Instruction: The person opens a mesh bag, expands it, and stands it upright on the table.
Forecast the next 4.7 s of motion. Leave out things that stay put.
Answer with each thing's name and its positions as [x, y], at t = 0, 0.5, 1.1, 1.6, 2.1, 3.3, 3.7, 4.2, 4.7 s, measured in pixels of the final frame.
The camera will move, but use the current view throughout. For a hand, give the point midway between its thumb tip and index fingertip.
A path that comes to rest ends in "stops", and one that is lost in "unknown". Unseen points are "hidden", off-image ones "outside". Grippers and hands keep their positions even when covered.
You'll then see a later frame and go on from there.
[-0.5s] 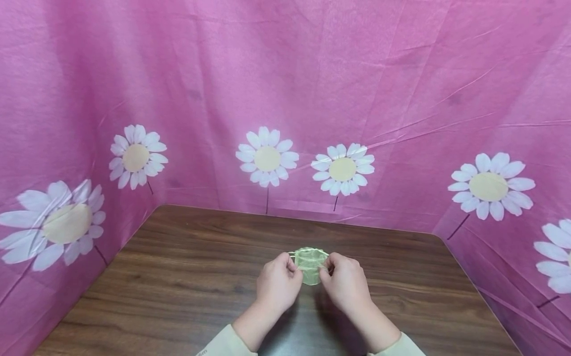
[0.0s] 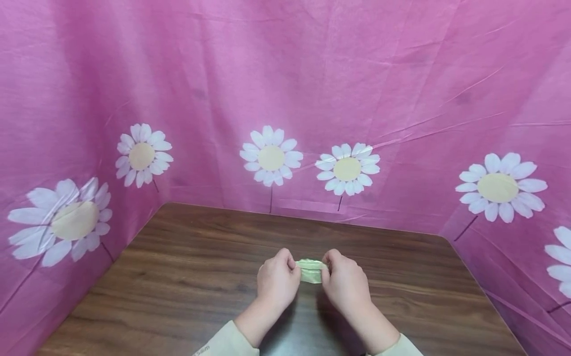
light green mesh drawstring bag: [310, 271] [312, 272] [312, 266] [323, 270] [325, 266] [324, 264] [326, 265] [319, 274] [318, 279]
left hand: [299, 272] [302, 271] [300, 269] [308, 279] [309, 274] [303, 266] [305, 268] [311, 282] [308, 278]
right hand: [333, 268] [332, 270] [329, 271] [334, 244] [343, 253] [347, 255] [343, 258] [333, 269] [331, 276]

